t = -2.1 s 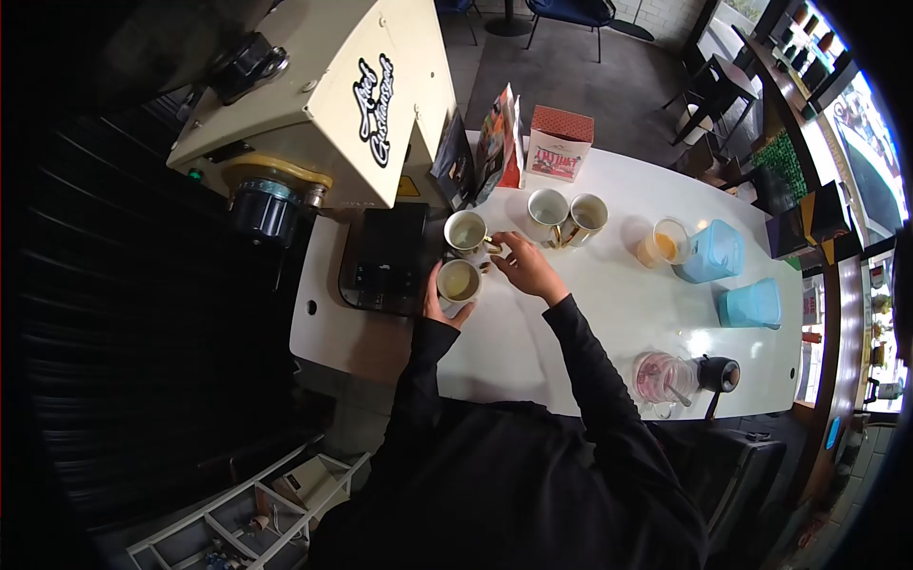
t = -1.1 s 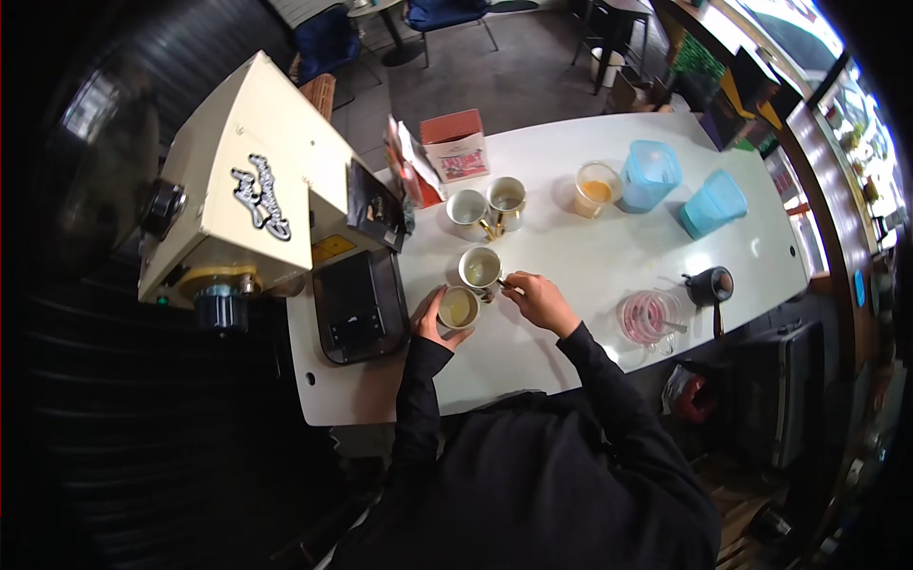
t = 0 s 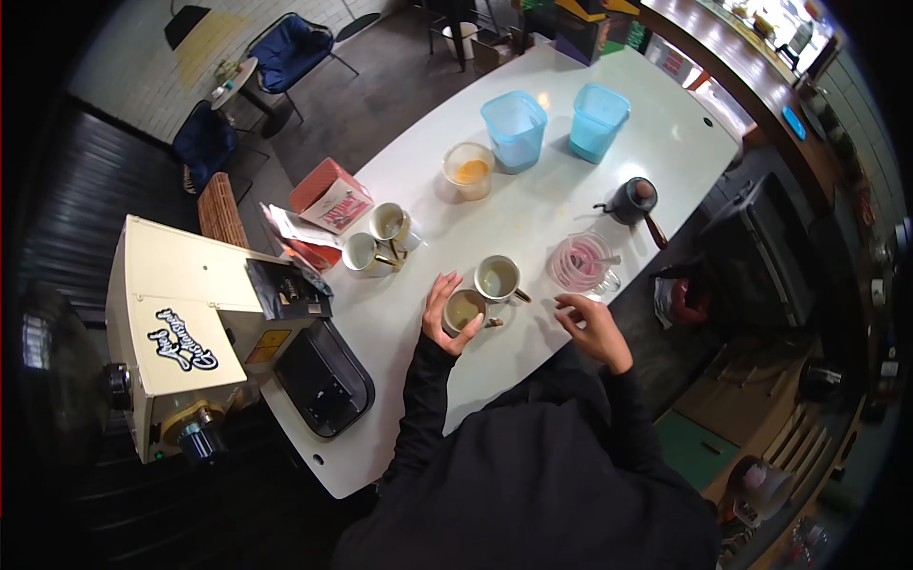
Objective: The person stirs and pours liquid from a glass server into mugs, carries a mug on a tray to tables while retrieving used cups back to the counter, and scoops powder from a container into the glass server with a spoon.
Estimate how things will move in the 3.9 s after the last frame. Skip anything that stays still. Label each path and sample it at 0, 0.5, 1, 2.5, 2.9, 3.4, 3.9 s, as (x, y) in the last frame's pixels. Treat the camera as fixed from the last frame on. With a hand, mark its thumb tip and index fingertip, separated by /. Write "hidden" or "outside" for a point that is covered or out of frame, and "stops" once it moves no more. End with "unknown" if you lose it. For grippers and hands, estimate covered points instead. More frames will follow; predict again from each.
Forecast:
left hand: (477, 321)/(458, 276) (503, 303)/(466, 249) (523, 300)/(495, 245) (528, 278)/(506, 244) stops
right hand: (559, 318)/(559, 302) (624, 288)/(635, 287) (615, 266)/(630, 262) (613, 255)/(615, 252) (614, 249)/(617, 249) (607, 256)/(613, 255) (606, 256)/(618, 260)

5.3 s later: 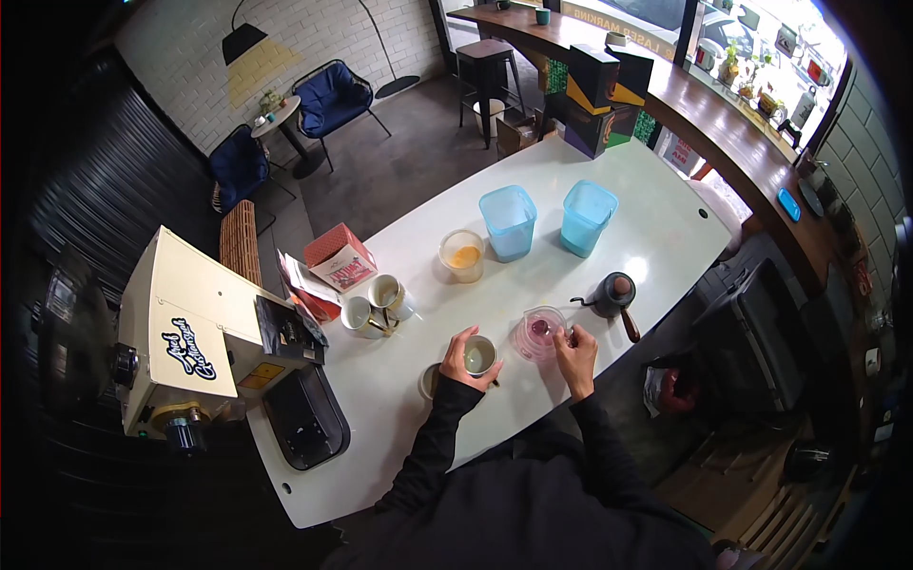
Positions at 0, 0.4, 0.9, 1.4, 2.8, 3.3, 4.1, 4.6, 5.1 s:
clear glass server: (542, 333) (538, 332) (538, 333) (538, 331) (539, 312) (501, 316) (473, 313) (466, 314) (463, 316)
metal spoon: (551, 331) (550, 325) (548, 324) (547, 324) (545, 303) (507, 306) (473, 342) (471, 343) (470, 352)
left hand: (499, 363)/(475, 328) (497, 362)/(472, 326) (500, 362)/(466, 325) (500, 364)/(464, 326) (500, 363)/(460, 324) (489, 374)/(452, 339) stops
right hand: (560, 326)/(573, 346) (553, 323)/(570, 345) (553, 324)/(567, 347) (556, 325)/(570, 347) (554, 300)/(578, 305) (508, 311)/(523, 296) (479, 341)/(475, 328) stops

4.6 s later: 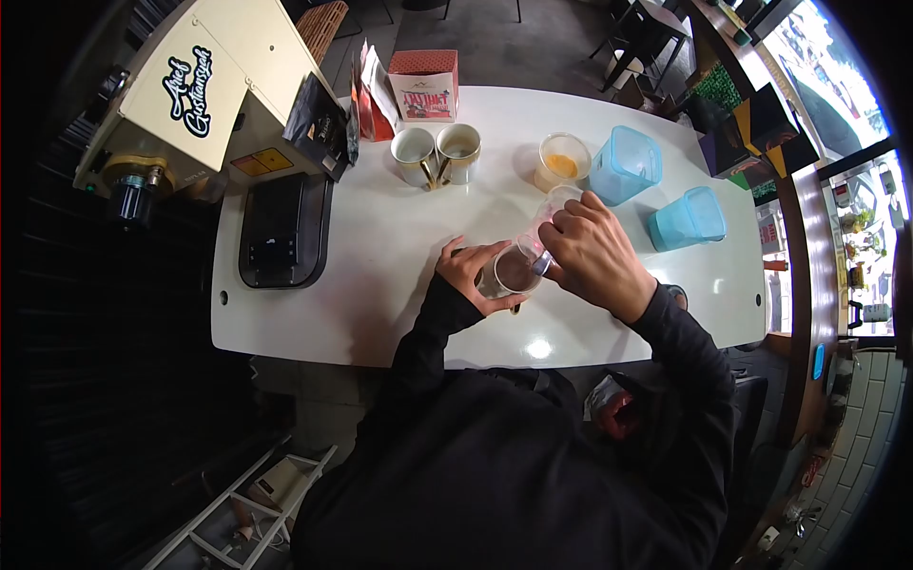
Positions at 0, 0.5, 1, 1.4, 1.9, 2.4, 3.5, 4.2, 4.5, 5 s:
white mug with gold handle: (514, 271) (513, 272) (513, 272) (513, 272) (514, 275) (503, 294) stops
clear glass server: (549, 225) (547, 225) (544, 225) (542, 227) (541, 236) (579, 238) (498, 208) (459, 232) (456, 238) (459, 240)
metal spoon: (544, 261) (539, 270) (538, 273) (536, 277) (546, 261) (591, 231) (512, 227) (456, 228) (456, 238) (460, 240)
left hand: (520, 300)/(507, 244) (521, 302)/(508, 244) (522, 302)/(506, 244) (521, 299)/(503, 250) (519, 300)/(502, 248) (482, 297)/(459, 233) (489, 302)/(454, 245) (487, 308)/(443, 252) stops
right hand: (556, 258)/(559, 247) (554, 259)/(558, 252) (549, 266)/(558, 255) (548, 264)/(554, 259) (552, 260)/(561, 246) (591, 231)/(622, 232) (520, 233)/(517, 206) (483, 267)/(473, 255) (482, 272)/(478, 265) (491, 271)/(482, 268)

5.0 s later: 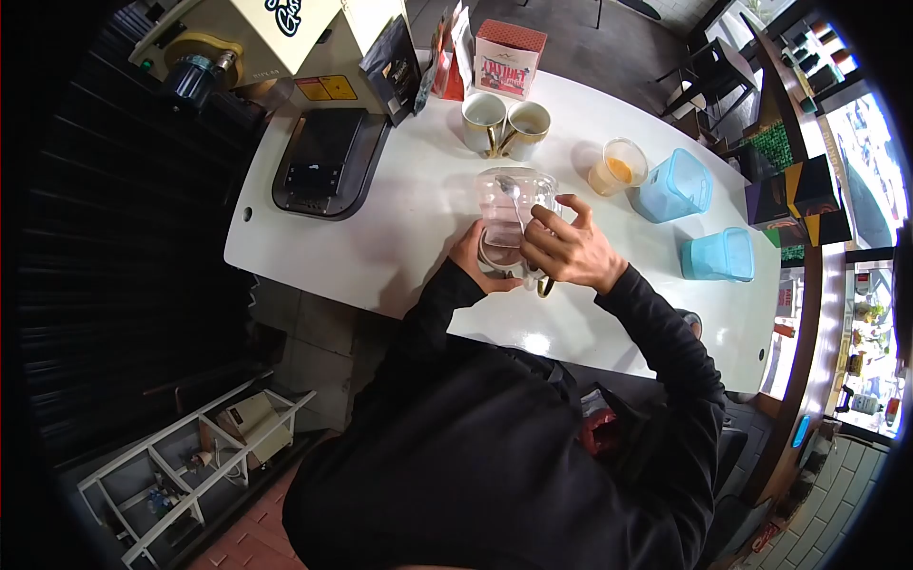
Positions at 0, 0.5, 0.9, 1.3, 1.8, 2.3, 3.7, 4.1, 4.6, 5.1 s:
clear glass server: (515, 208) (515, 209) (517, 210) (519, 211) (531, 207) (592, 185) (620, 227) (635, 250) (610, 275) (603, 280)
metal spoon: (516, 208) (518, 209) (520, 211) (521, 211) (534, 206) (601, 186) (627, 233) (646, 254) (621, 283) (614, 286)
left hand: (518, 283)/(492, 221) (520, 283)/(495, 223) (519, 285)/(493, 223) (518, 285)/(492, 221) (519, 285)/(495, 220) (520, 283)/(502, 217) (522, 279)/(504, 220) stops
right hand: (538, 247)/(531, 240) (540, 247)/(534, 247) (545, 248)/(540, 253) (547, 250)/(542, 256) (556, 252)/(558, 250) (607, 244)/(625, 227) (628, 259)/(648, 271) (662, 260)/(663, 281) (636, 287)/(631, 309) (628, 292)/(624, 314)

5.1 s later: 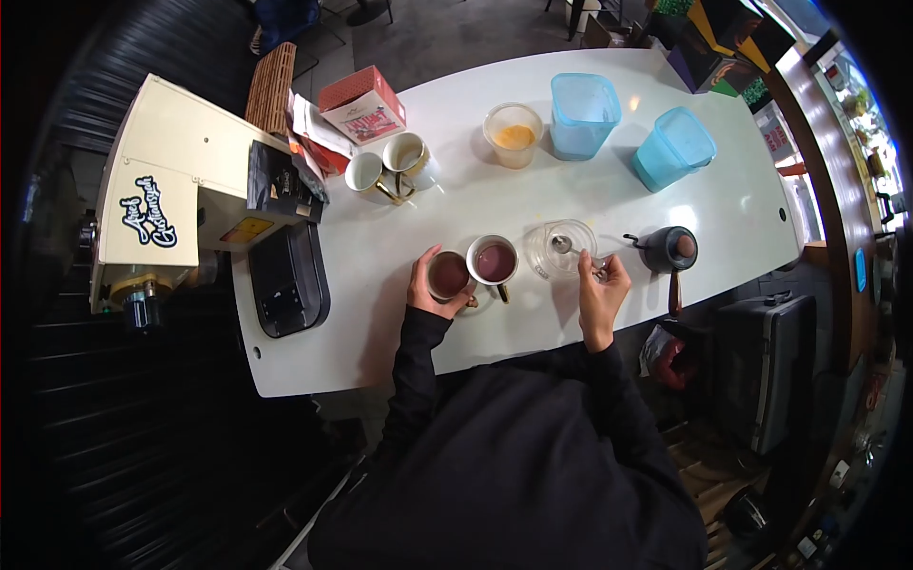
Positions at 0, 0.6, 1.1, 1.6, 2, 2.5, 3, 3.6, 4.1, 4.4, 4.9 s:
white mug with gold handle: (448, 275) (447, 274) (425, 276) (416, 278) stops
round dark serving tray: hidden hidden hidden hidden hidden outside outside outside (558, 552) (550, 499) (436, 463)
left hand: (472, 292)/(439, 249) (468, 289)/(440, 248) (444, 292)/(425, 246) (436, 296)/(413, 251) (408, 304)/(393, 281) (548, 487)/(561, 483) (552, 537)/(561, 531) (556, 560)/(566, 555) (560, 531)/(571, 526) (516, 459)/(520, 442) (370, 449)/(388, 449)
right hand: (584, 251)/(594, 274) (578, 252)/(597, 264) (587, 270)/(614, 259) (611, 293)/(631, 282) (622, 372)/(618, 373) (569, 531)/(565, 529) outside outside outside/(539, 566) (573, 539)/(567, 532) (532, 467)/(530, 476)

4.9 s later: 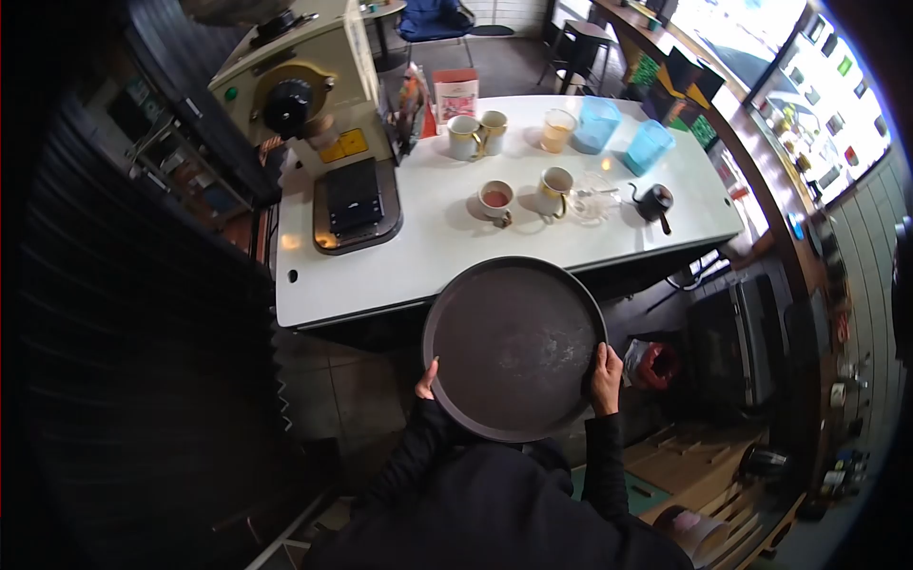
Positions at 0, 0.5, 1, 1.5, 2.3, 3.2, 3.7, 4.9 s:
white mug with gold handle: (553, 191) (553, 191) (558, 194) (530, 209) (286, 387) (200, 309) (195, 248) (272, 106)
round dark serving tray: (515, 349) (483, 326) (477, 325) (463, 317) (294, 392) (189, 303) (184, 244) (268, 100)
left hand: (428, 362)/(452, 356) (404, 386)/(420, 360) (428, 410)/(431, 384) (416, 394)/(410, 371) (281, 457)/(280, 434) (183, 352)/(189, 354) (169, 262)/(177, 262) (253, 113)/(256, 109)
right hand: (602, 342)/(598, 362) (572, 231)/(578, 219) (554, 209)/(556, 218) (538, 229)/(540, 238) (303, 403)/(324, 389) (209, 264)/(218, 252) (212, 230)/(222, 222) (290, 100)/(298, 97)

